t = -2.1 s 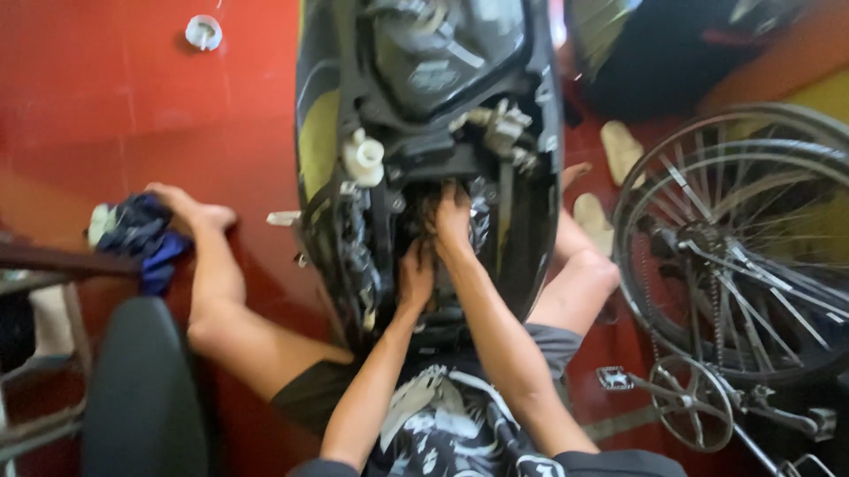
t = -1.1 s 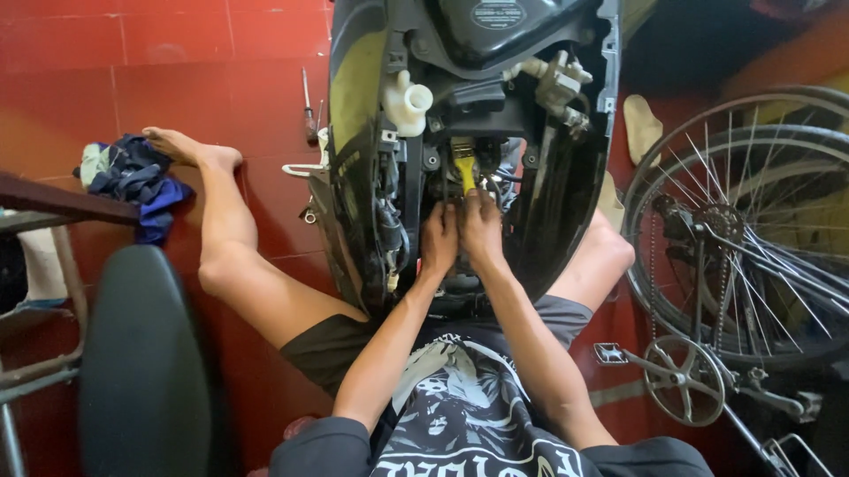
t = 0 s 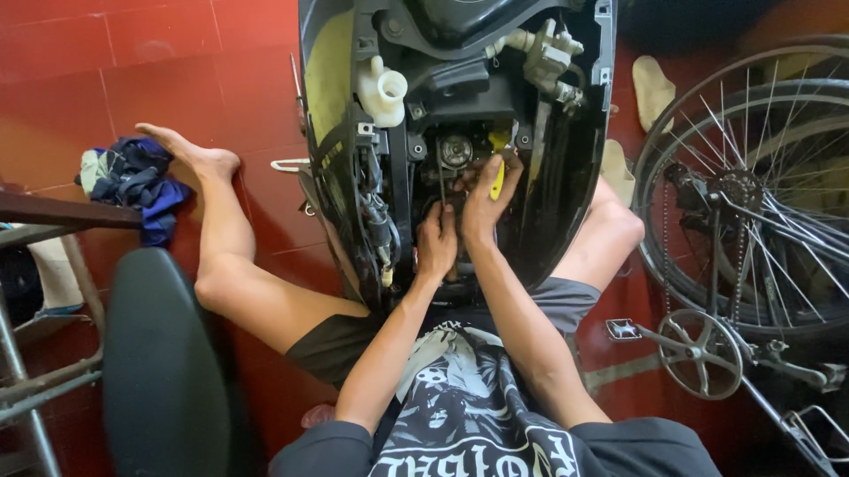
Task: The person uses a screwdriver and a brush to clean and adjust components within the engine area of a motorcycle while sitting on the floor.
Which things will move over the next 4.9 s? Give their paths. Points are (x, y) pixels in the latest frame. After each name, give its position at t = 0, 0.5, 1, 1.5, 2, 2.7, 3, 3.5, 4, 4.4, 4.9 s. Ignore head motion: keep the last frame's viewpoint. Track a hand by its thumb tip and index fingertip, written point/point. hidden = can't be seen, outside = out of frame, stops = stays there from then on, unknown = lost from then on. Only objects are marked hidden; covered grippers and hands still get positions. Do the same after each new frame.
yellow-handled brush: (500, 159) (505, 143) (503, 146) (498, 141) (495, 160) (498, 147) (498, 143) (496, 143) (507, 217) (482, 158) (489, 145)
right hand: (497, 159)/(499, 152) (511, 132)/(508, 133) (496, 134)/(503, 131) (484, 125)/(497, 121) (500, 161)/(504, 149) (509, 145)/(496, 146) (497, 138)/(493, 136) (500, 162)/(498, 156) (501, 214)/(495, 219) (485, 151)/(474, 155) (488, 137)/(487, 139)

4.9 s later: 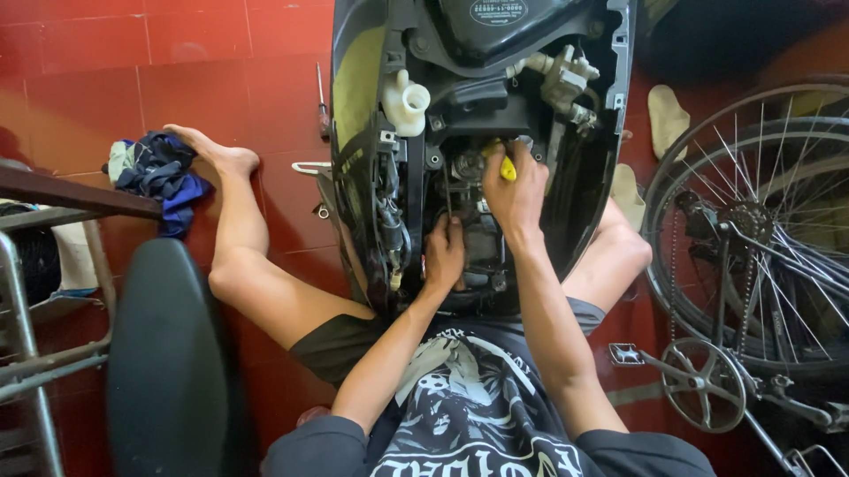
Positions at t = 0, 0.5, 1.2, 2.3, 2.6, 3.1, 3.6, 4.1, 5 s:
yellow-handled brush: (501, 158) (486, 167) (464, 199) (451, 205) (440, 208) (472, 184) (460, 185) (469, 182) (470, 185)
orange-handled screwdriver: (451, 225) (453, 230) (448, 249) (456, 266) (450, 266) (456, 262) (466, 272) (468, 266) (465, 254)
left hand: (458, 222)/(464, 226) (458, 227)/(460, 226) (456, 245)/(435, 216) (455, 256)/(440, 225) (448, 254)/(441, 229) (455, 249)/(442, 219) (472, 279)/(465, 245) (476, 270)/(471, 244) (475, 269)/(472, 247)
right hand: (501, 150)/(500, 152) (488, 166)/(485, 165) (459, 200)/(460, 201) (449, 198)/(445, 201) (430, 202)/(430, 202) (465, 188)/(460, 188) (457, 186)/(455, 187) (467, 172)/(461, 174) (470, 183)/(468, 184)

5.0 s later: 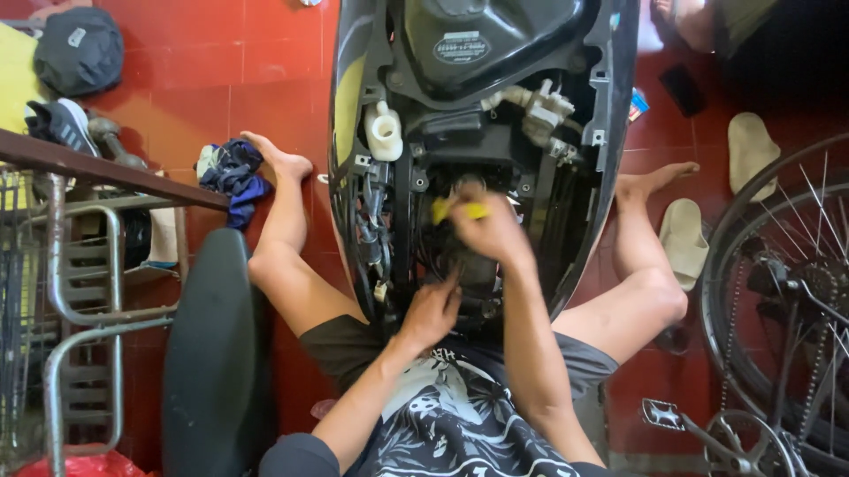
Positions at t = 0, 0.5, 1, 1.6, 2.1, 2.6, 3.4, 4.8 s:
yellow-handled brush: (454, 209) (491, 185) (481, 206) (503, 193) (498, 193) (494, 197) (491, 199) (481, 196)
orange-handled screwdriver: (452, 276) (439, 254) (418, 274) (431, 239) (473, 247) (369, 138) (386, 121) (387, 118)
left hand: (460, 292)/(462, 270) (457, 247)/(450, 219) (426, 270)/(432, 236) (424, 247)/(446, 199) (472, 248)/(479, 229) (383, 135)/(400, 146) (400, 121)/(410, 135) (359, 24)/(394, 33)
right hand: (453, 208)/(453, 208) (492, 178)/(489, 185) (484, 194)/(483, 206) (509, 187)/(500, 188) (506, 185)/(496, 189) (502, 188)/(492, 192) (496, 188)/(486, 195) (484, 186)/(474, 187)

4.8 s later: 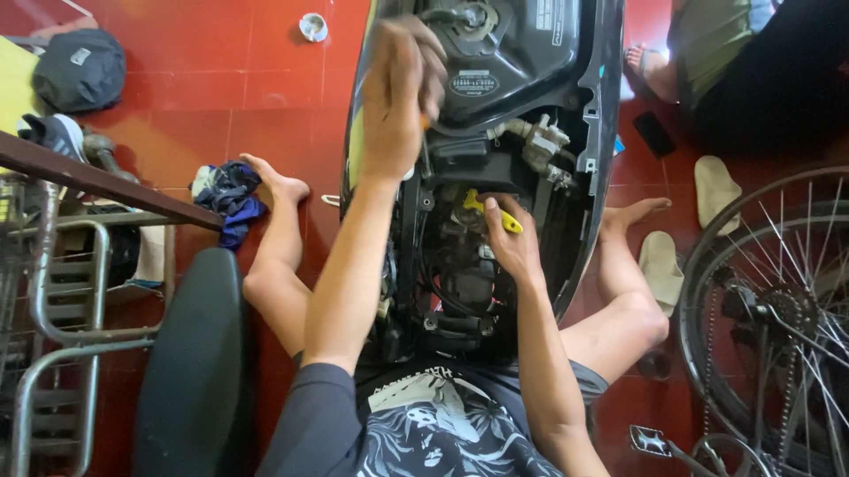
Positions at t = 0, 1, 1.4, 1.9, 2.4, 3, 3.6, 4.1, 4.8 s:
yellow-handled brush: (486, 209) (492, 210) (491, 207) (493, 203) (498, 206) (490, 208) (501, 217) (472, 230) (500, 211)
orange-handled screwdriver: (422, 125) (425, 110) (424, 110) (423, 109) (422, 114) (437, 114) (435, 120) (431, 123) (421, 118)
left hand: (408, 43)/(433, 54) (433, 60)/(442, 70) (410, 31)/(419, 49) (426, 20)/(435, 71) (430, 60)/(437, 85) (441, 58)/(463, 67) (432, 43)/(444, 45) (398, 28)/(409, 63) (384, 60)/(423, 89)
right hand: (489, 199)/(478, 201) (494, 201)/(482, 209) (487, 203)/(481, 206) (486, 202)/(484, 206) (491, 196)/(489, 197) (484, 204)/(483, 208) (493, 211)/(493, 214) (475, 225)/(468, 230) (507, 213)/(499, 220)

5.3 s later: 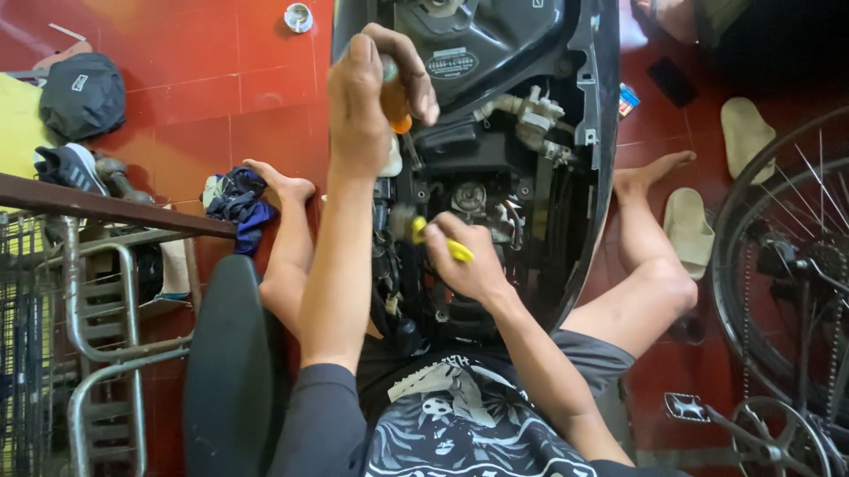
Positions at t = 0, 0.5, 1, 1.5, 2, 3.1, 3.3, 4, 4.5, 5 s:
yellow-handled brush: (431, 236) (430, 235) (427, 214) (431, 220) (416, 239) (434, 211) (416, 239) (413, 243) (447, 220) (468, 219)
orange-handled screwdriver: (399, 117) (390, 118) (428, 114) (408, 127) (404, 127) (387, 132) (384, 121) (379, 105) (391, 123) (388, 136)
left hand: (365, 45)/(419, 69) (409, 39)/(409, 66) (423, 55)/(449, 70) (437, 63)/(445, 70) (392, 59)/(418, 87) (334, 47)/(373, 73) (377, 55)/(412, 46) (386, 21)/outside (359, 61)/(389, 73) (348, 81)/(373, 84)
right hand: (427, 229)/(437, 248) (422, 222)/(438, 232) (430, 218)/(432, 226) (430, 212)/(434, 234) (414, 239)/(430, 247) (438, 211)/(435, 222) (415, 230)/(428, 247) (417, 231)/(429, 247) (450, 208)/(459, 228) (471, 209)/(474, 226)

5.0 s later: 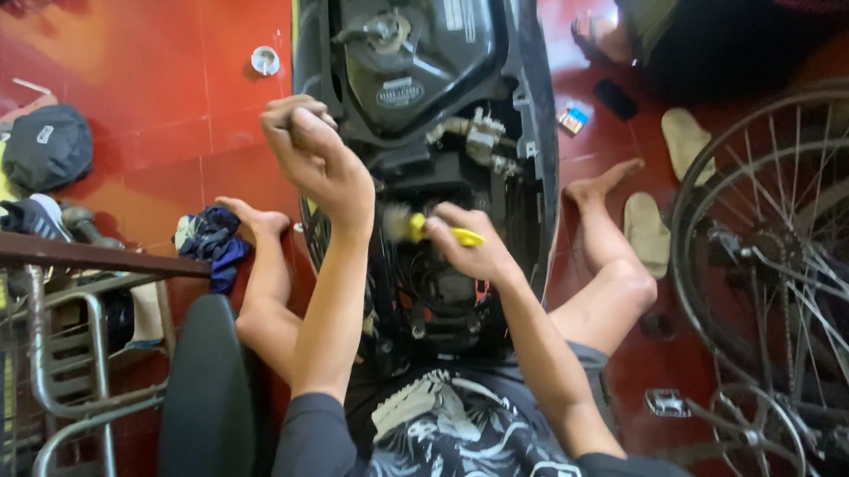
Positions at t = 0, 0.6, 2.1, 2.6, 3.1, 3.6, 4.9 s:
yellow-handled brush: (431, 231) (468, 197) (485, 196) (486, 213) (485, 231) (483, 239) (477, 217)
left hand: (301, 110)/(325, 111) (289, 99)/(328, 121) (304, 121)/(345, 149) (295, 124)/(340, 150) (291, 129)/(336, 153) (296, 133)/(341, 155) (328, 98)/(364, 130)
right hand: (433, 221)/(437, 237) (482, 189)/(466, 198) (471, 205)/(478, 203) (475, 223)/(482, 219) (466, 240)/(477, 239) (461, 241)/(474, 246) (459, 224)/(471, 225)

